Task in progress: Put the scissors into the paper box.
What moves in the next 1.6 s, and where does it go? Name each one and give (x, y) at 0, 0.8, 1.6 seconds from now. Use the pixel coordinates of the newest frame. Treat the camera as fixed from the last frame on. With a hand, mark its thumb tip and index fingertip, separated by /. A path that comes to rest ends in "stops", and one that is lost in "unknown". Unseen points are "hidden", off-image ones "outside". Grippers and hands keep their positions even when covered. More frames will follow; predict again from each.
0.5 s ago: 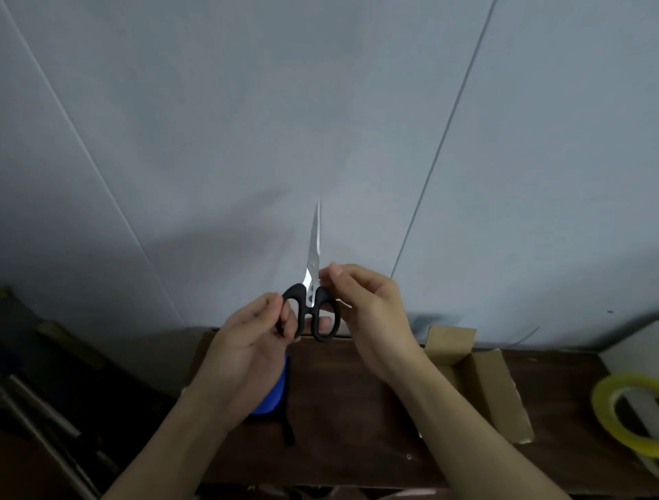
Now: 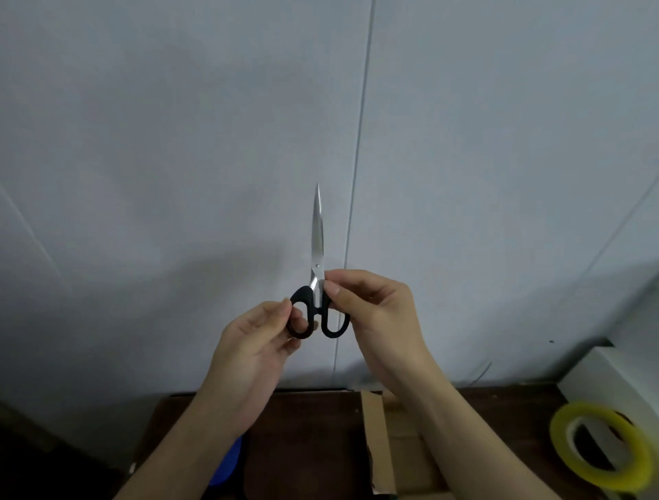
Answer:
black-handled scissors: (317, 280) (419, 353) (410, 432)
left hand: (291, 305)/(302, 318) (401, 365)/(408, 354) (398, 454)/(403, 452)
right hand: (329, 287)/(322, 280) (426, 358)/(423, 352) (420, 429)/(414, 425)

